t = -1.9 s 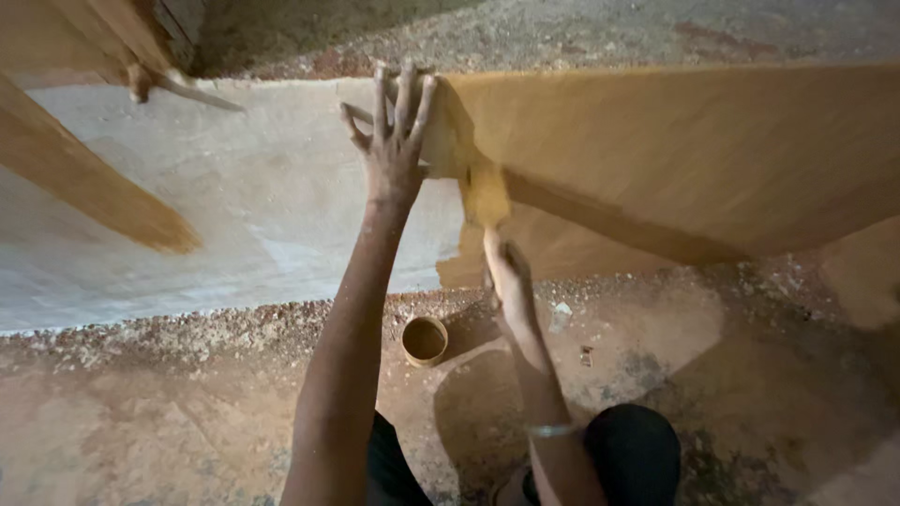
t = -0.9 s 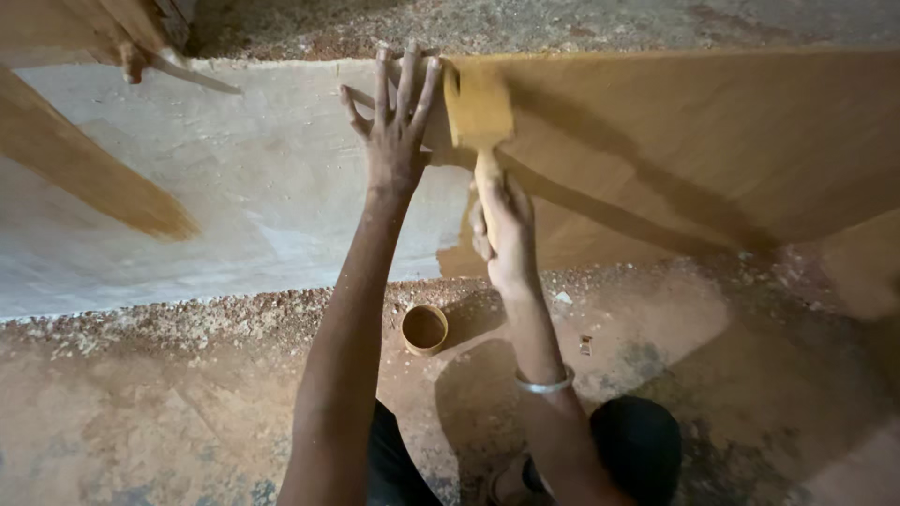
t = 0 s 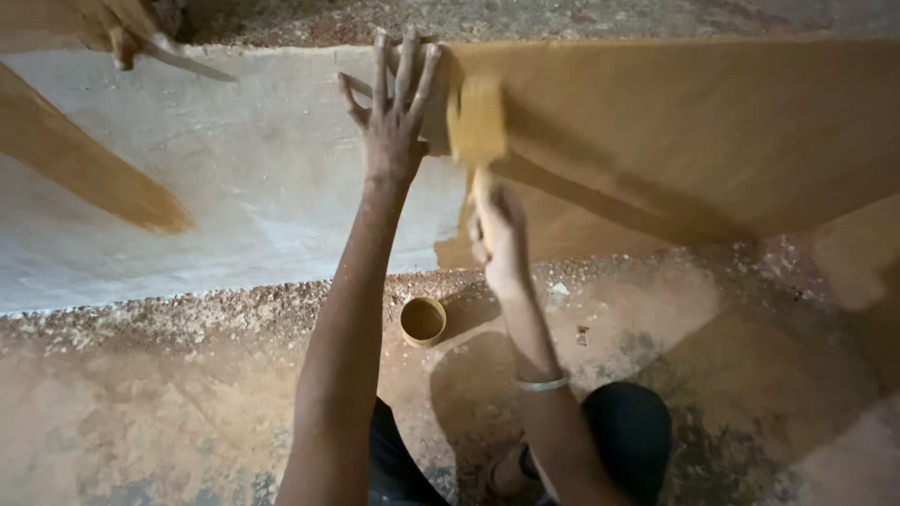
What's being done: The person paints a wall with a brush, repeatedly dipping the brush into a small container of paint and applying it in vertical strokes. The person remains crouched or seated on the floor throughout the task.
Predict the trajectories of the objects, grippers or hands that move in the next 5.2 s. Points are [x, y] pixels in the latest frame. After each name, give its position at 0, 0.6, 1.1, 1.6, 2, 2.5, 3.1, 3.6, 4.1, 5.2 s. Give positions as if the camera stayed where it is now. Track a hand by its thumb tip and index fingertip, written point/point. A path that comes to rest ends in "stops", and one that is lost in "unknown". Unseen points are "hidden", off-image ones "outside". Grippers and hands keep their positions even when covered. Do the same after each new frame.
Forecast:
wide ochre-coated paintbrush: [480, 157] [495, 139] [495, 134] [470, 215] [475, 177] [494, 114] [525, 116] [489, 203] [473, 215] [512, 131]
right hand: [487, 190]/[471, 211] [504, 183]/[486, 198] [504, 186]/[485, 197] [471, 220]/[465, 244] [482, 198]/[468, 225] [503, 170]/[484, 178] [531, 162]/[509, 181] [490, 211]/[485, 240] [482, 228]/[466, 245] [521, 173]/[501, 189]

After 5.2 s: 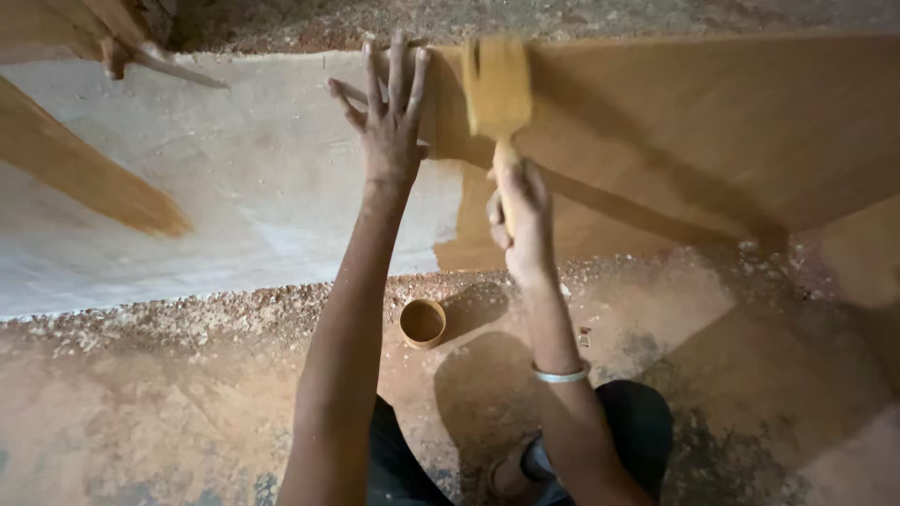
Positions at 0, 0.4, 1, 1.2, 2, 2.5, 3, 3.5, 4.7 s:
wide ochre-coated paintbrush: [502, 132] [489, 177] [465, 218] [501, 126] [491, 127] [482, 102] [471, 183] [496, 223] [475, 137]
right hand: [512, 174]/[493, 191] [495, 198]/[485, 219] [471, 227]/[460, 245] [510, 174]/[492, 190] [505, 168]/[487, 188] [491, 161]/[476, 174] [478, 202]/[468, 225] [496, 232]/[486, 243] [484, 171]/[470, 191]

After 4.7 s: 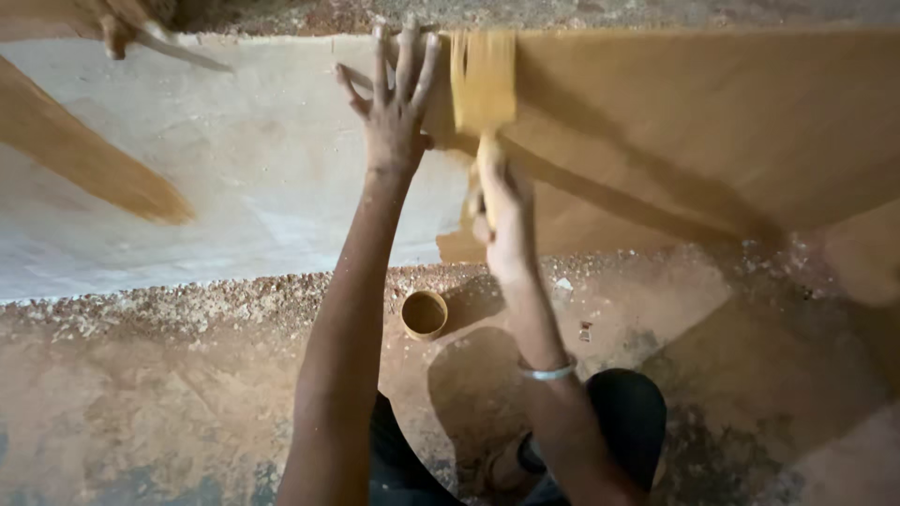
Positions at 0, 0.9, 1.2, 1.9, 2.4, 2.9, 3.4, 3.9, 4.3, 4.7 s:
wide ochre-coated paintbrush: [487, 126] [480, 216] [506, 102] [496, 120] [524, 121] [507, 198] [499, 198] [507, 106] [489, 171] [477, 206]
left hand: [436, 147]/[429, 43] [436, 143]/[430, 37] [430, 141]/[433, 39] [431, 145]/[431, 42] [421, 125]/[430, 35] [435, 132]/[429, 37] [422, 139]/[431, 41] [434, 143]/[432, 43] [439, 148]/[432, 42] [373, 158]/[391, 102]
right hand: [495, 162]/[479, 183] [482, 228]/[472, 245] [517, 158]/[495, 173] [503, 168]/[484, 183] [534, 163]/[512, 181] [509, 207]/[499, 227] [503, 214]/[491, 233] [514, 159]/[492, 164] [494, 187]/[485, 217] [494, 234]/[486, 229]

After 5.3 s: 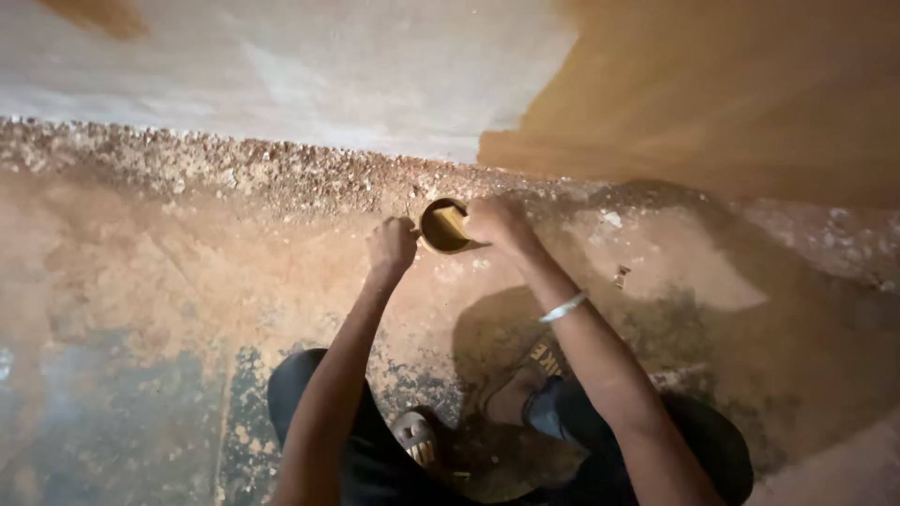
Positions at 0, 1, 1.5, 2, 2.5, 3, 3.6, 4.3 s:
wide ochre-coated paintbrush: [458, 224] [452, 227] [482, 235] [497, 244] [505, 246] [489, 226] [512, 232] [520, 229]
left hand: [416, 234]/[410, 233] [438, 235]/[416, 219] stops
right hand: [473, 222]/[477, 222] [463, 233]/[470, 233] [512, 248]/[492, 232] [530, 258]/[506, 242] [537, 263]/[513, 240] [515, 226]/[506, 230] [537, 231]/[529, 232] [541, 231]/[531, 224]

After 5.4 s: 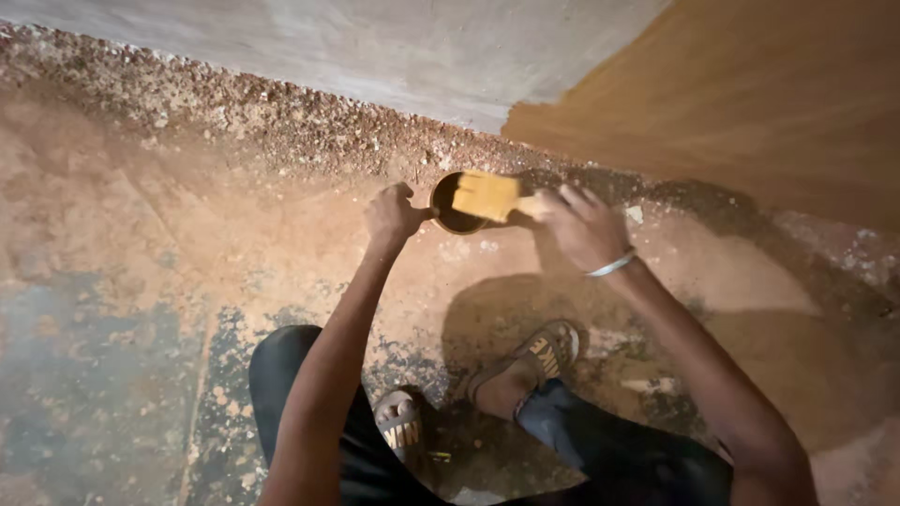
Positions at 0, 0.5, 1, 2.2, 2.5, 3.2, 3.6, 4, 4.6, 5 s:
wide ochre-coated paintbrush: [510, 201] [510, 215] [503, 210] [624, 145] [591, 98] [655, 94] [566, 154] [633, 105] [566, 135] [626, 98]
left hand: [437, 212]/[408, 194] [436, 213]/[408, 191] [435, 214]/[406, 194] [544, 43]/outside [554, 12]/outside [536, 18]/outside [533, 40]/outside outside outside [508, 18]/outside
right hand: [545, 214]/[540, 193] [572, 229]/[539, 209] [539, 222]/[519, 199] [621, 205]/[595, 202] [586, 151]/[568, 139] [639, 159]/[610, 166] [566, 172]/[547, 189] [632, 137]/[605, 159] [560, 167]/[544, 194] [619, 154]/[597, 158]

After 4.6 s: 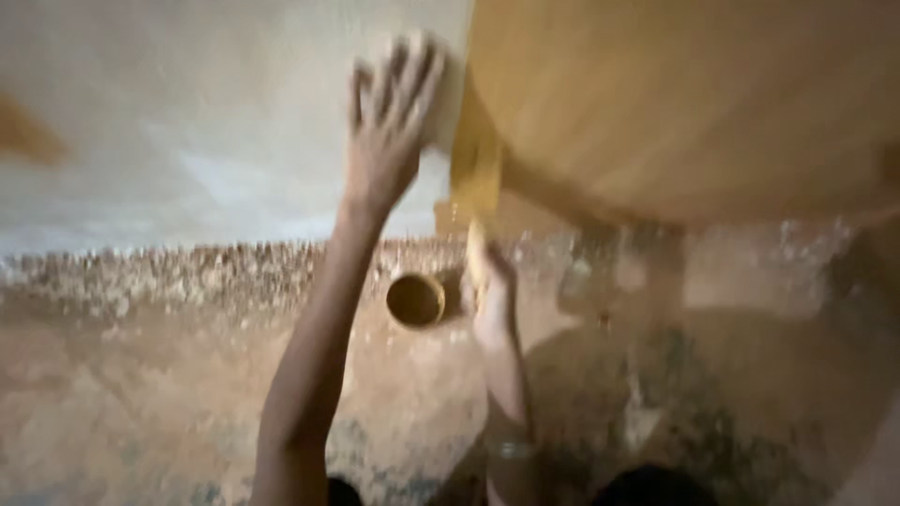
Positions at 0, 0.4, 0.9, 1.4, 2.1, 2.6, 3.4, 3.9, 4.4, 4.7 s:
wide ochre-coated paintbrush: [477, 211] [501, 166] [465, 252] [502, 135] [518, 132] [470, 225] [472, 228] [466, 252] [525, 183] [460, 252]
left hand: [380, 116]/[436, 59] [403, 141]/[439, 68] [408, 151]/[438, 77] [413, 155]/[436, 79] [415, 152]/[435, 81] [411, 153]/[435, 92] [394, 201]/[428, 147] stops
right hand: [481, 238]/[477, 266] [515, 209]/[501, 219] [473, 235]/[461, 260] [514, 185]/[485, 200] [530, 194]/[505, 212] [480, 236]/[467, 262] [477, 243]/[474, 267] [471, 261]/[467, 283] [532, 235]/[510, 223] [465, 266]/[455, 277]

